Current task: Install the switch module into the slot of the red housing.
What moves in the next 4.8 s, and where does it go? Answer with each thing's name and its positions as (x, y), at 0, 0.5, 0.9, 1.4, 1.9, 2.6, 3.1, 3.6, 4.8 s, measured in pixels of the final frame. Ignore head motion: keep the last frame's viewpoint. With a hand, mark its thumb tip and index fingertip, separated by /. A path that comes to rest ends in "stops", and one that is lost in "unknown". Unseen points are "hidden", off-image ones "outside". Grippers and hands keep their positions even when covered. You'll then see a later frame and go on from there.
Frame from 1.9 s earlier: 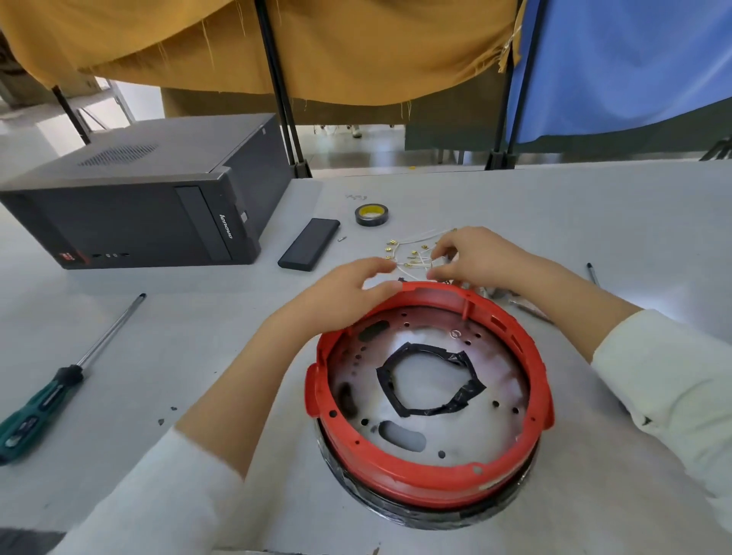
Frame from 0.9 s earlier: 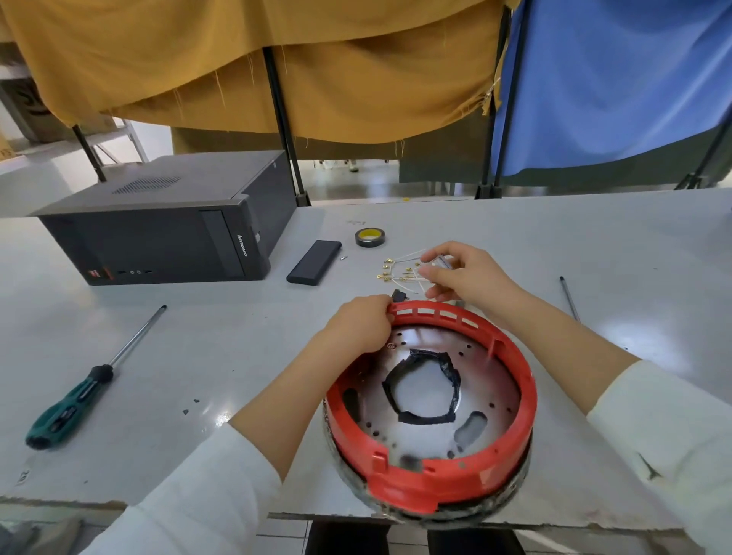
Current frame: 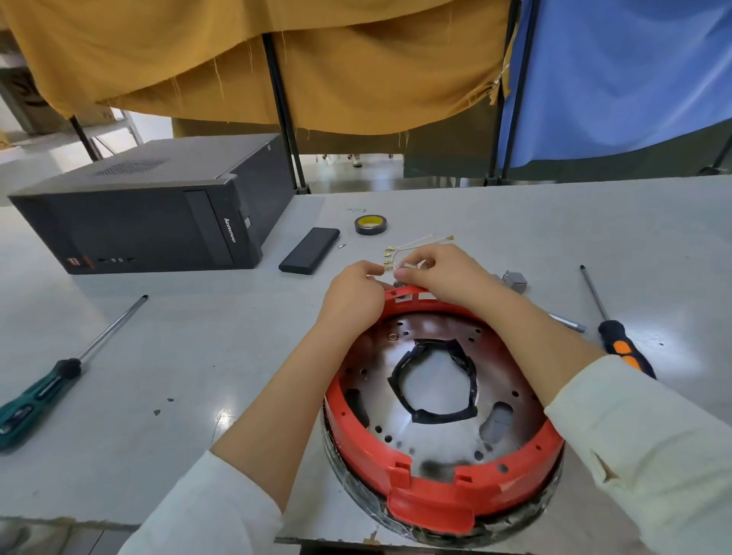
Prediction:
round red housing with metal base: (441, 406) (440, 404) (441, 404) (443, 403) (442, 404) (442, 404) (444, 408) (443, 410) (453, 416)
gray rocker switch module: (401, 279) (402, 296) (403, 295) (402, 296) (405, 299) (405, 300) (405, 304) (407, 300) hidden
left hand: (366, 286)/(383, 270) (378, 288)/(389, 291) (379, 281)/(384, 290) (379, 280)/(389, 284) (392, 277)/(393, 280) (400, 311)/(397, 286) (394, 317)/(396, 291) (413, 303)/(420, 285) (431, 318)/(407, 276)
right hand: (391, 268)/(397, 271) (391, 274)/(390, 281) (396, 273)/(393, 282) (395, 270)/(389, 270) (395, 274)/(397, 285) (398, 275)/(401, 286) (398, 277)/(405, 290) (421, 258)/(415, 267) (398, 277)/(417, 268)

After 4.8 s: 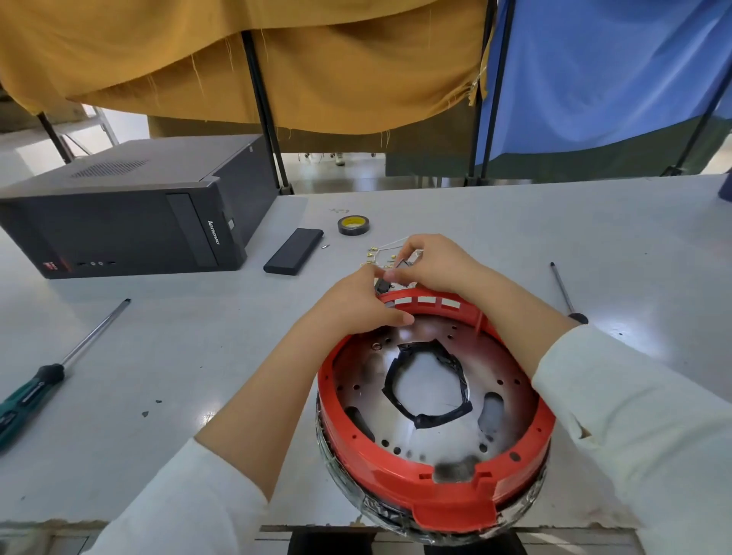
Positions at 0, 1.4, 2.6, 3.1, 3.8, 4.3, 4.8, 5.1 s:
gray rocker switch module: (411, 259) (401, 302) (405, 306) (405, 304) (390, 313) stops
gray rocker switch module: hidden hidden hidden (468, 281) (451, 265) (403, 279) (406, 307) (405, 310)
left hand: (411, 315)/(388, 275) (403, 307)/(388, 290) (423, 326)/(392, 295) (422, 305)/(408, 293) (408, 317)/(387, 299) (412, 316)/(390, 282) (414, 327)/(391, 302) (414, 327)/(392, 301)
right hand: (380, 277)/(398, 268) (381, 280)/(400, 286) (399, 261)/(414, 291) (477, 281)/(464, 262) (433, 258)/(446, 250) (404, 272)/(398, 280) (383, 288)/(401, 292) (383, 287)/(402, 291)

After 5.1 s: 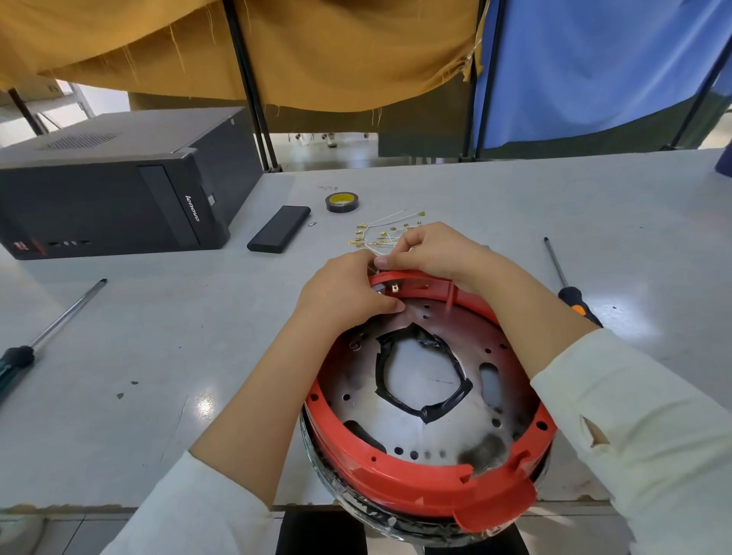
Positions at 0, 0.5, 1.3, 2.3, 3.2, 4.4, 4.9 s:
gray rocker switch module: (483, 251) (483, 251) (483, 251) (483, 251) (441, 262) (415, 281) (417, 284)
left hand: (402, 302)/(380, 277) (403, 301)/(382, 262) (401, 304)/(379, 270) (413, 306)/(381, 279) (414, 287)/(397, 278) stops
right hand: (370, 262)/(390, 265) (374, 255)/(395, 263) (374, 255)/(400, 268) (390, 241)/(414, 264) (456, 262)/(455, 243) (394, 263)/(411, 269) (398, 259)/(416, 263)

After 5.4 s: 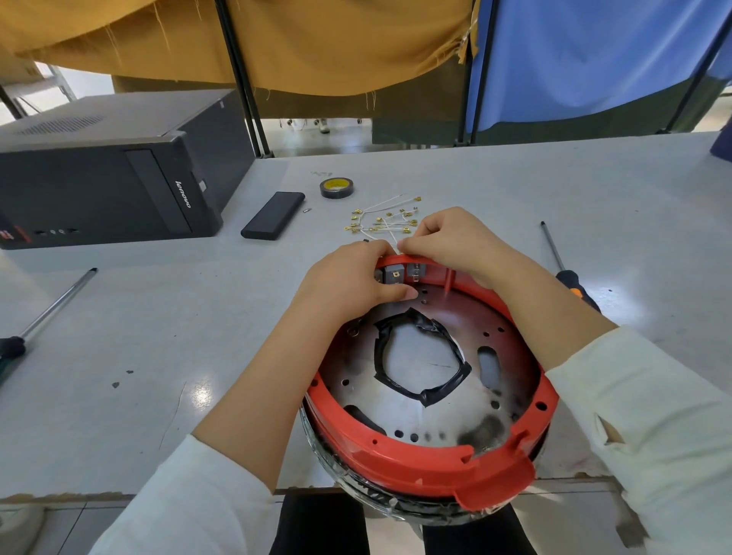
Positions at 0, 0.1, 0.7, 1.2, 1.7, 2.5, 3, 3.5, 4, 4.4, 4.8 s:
round red housing with metal base: (429, 381) (429, 381) (430, 383) (431, 384) (426, 384) (401, 363) (393, 362) (382, 358) (374, 364) (389, 366) (391, 370)
gray rocker switch module: hidden hidden hidden hidden hidden (312, 373) (301, 423) (334, 433) (351, 441) (451, 425) (455, 435)
gray rocker switch module: (379, 275) (379, 275) (380, 276) (379, 276) (354, 304) (310, 354) (281, 396) (301, 417) (313, 432) (413, 439) (415, 450)
gray rocker switch module: (393, 274) (394, 274) (394, 275) (394, 276) (393, 274) (310, 335) (293, 362) (276, 391) (282, 414) (371, 441) (371, 451)
gray rocker switch module: (415, 271) (415, 272) (415, 273) (415, 275) (416, 276) hidden hidden hidden (261, 401) (331, 433) (329, 436)
black power socket: (367, 242) (367, 242) (367, 242) (367, 242) (367, 242) (367, 242) (389, 222) (411, 201) (435, 225) (375, 234) (379, 241)
left hand: (417, 288)/(393, 264) (415, 290)/(392, 264) (411, 290)/(393, 263) (409, 290)/(393, 262) (411, 281)/(402, 264) (352, 253)/(364, 250) (307, 266)/(323, 261) (287, 289)/(280, 245) (372, 251)/(378, 246) (330, 256)/(326, 253) (353, 259)/(363, 248)
right hand: (397, 243)/(410, 251) (394, 234)/(415, 252) (411, 234)/(430, 249) (410, 239)/(431, 254) (411, 240)/(421, 246) (379, 264)/(376, 251) (349, 256)/(357, 242) (387, 173)/(410, 191) (413, 240)/(425, 240) (359, 249)/(360, 231) (362, 254)/(364, 235)

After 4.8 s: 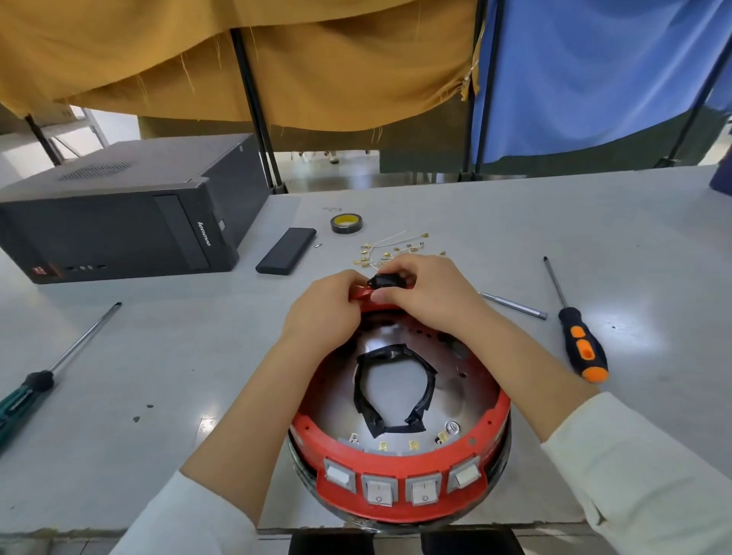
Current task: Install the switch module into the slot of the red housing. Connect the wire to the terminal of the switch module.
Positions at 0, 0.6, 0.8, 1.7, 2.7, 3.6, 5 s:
round red housing with metal base: (399, 406) (401, 407) (401, 406) (401, 406) (397, 402) (435, 409) (432, 387)
gray rocker switch module: (463, 474) (470, 476) (467, 475) (468, 480) (462, 468) (558, 435) (514, 389)
gray rocker switch module: (423, 489) (430, 492) (428, 490) (428, 496) (421, 483) (542, 472) (513, 421)
gray rocker switch module: (380, 490) (386, 494) (384, 492) (384, 499) (377, 485) (513, 503) (502, 451)
gray rocker switch module: (340, 475) (345, 479) (343, 476) (343, 484) (338, 470) (475, 517) hidden
black power socket: (387, 280) (390, 289) (386, 293) (387, 294) (386, 295) (375, 312) (363, 311)
left hand: (362, 297)/(372, 286) (362, 300)/(378, 277) (359, 297)/(382, 267) (395, 297)/(387, 282) (389, 298)/(382, 286) (361, 265)/(368, 286) (385, 274)/(391, 289)
right hand: (371, 294)/(373, 275) (369, 305)/(365, 282) (377, 278)/(374, 278) (387, 288)/(392, 288) (412, 301)/(417, 293) (424, 299)/(413, 289) (425, 285)/(420, 278)

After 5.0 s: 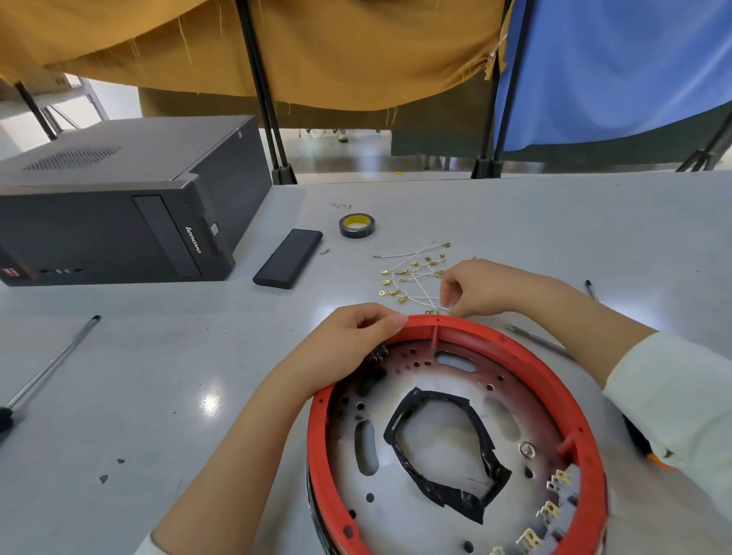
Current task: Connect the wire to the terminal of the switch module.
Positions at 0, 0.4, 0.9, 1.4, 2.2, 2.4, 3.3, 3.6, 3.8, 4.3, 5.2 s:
round red housing with metal base: (455, 449) (455, 452) (454, 452) (444, 460) (444, 461) (443, 462) (435, 454) (435, 454) (435, 454) (435, 454) (440, 460)
gray rocker switch module: (567, 481) (567, 479) (568, 478) (560, 496) (559, 495) (559, 493) (563, 496) (563, 496) (563, 496) (564, 492) (565, 486)
gray rocker switch module: (560, 515) (560, 513) (559, 513) (551, 532) (551, 530) (551, 528) (548, 529) (548, 529) (548, 529) (551, 523) (556, 513)
gray rocker switch module: (541, 542) (540, 543) (539, 543) outside outside outside (519, 551) (519, 551) hidden hidden (532, 535)
gray rocker switch module: hidden outside outside hidden hidden hidden outside outside hidden hidden (500, 549)
black power socket: (376, 352) (375, 355) (374, 354) (363, 364) (362, 363) (362, 362) (358, 353) (358, 353) (358, 353) (358, 353) hidden
white wire with multiple brass terminals: (389, 283) (395, 285) (399, 285) (408, 277) (397, 279) (393, 264) (385, 225) (321, 254) (334, 273) (354, 278) (352, 289)
short white wire with brass terminals: hidden hidden hidden hidden hidden hidden (436, 287) (436, 287) (436, 287) (420, 286) (490, 224)
left hand: (405, 310)/(411, 327) (401, 314)/(408, 329) (401, 315)/(406, 331) (391, 322)/(395, 342) (390, 322)/(397, 337) (393, 321)/(400, 328) (342, 256)/(357, 248) (309, 281)/(318, 275) (307, 293)/(317, 300) (319, 288)/(311, 305) (396, 322)/(406, 328)
right hand: (448, 312)/(442, 303) (461, 301)/(444, 293) (457, 299)/(442, 298) (449, 287)/(445, 289) (436, 289)/(430, 288) (432, 276)/(430, 273) (448, 244)/(438, 246) (455, 254)/(444, 248) (453, 288)/(445, 283) (412, 287)/(417, 287) (471, 239)/(473, 235)

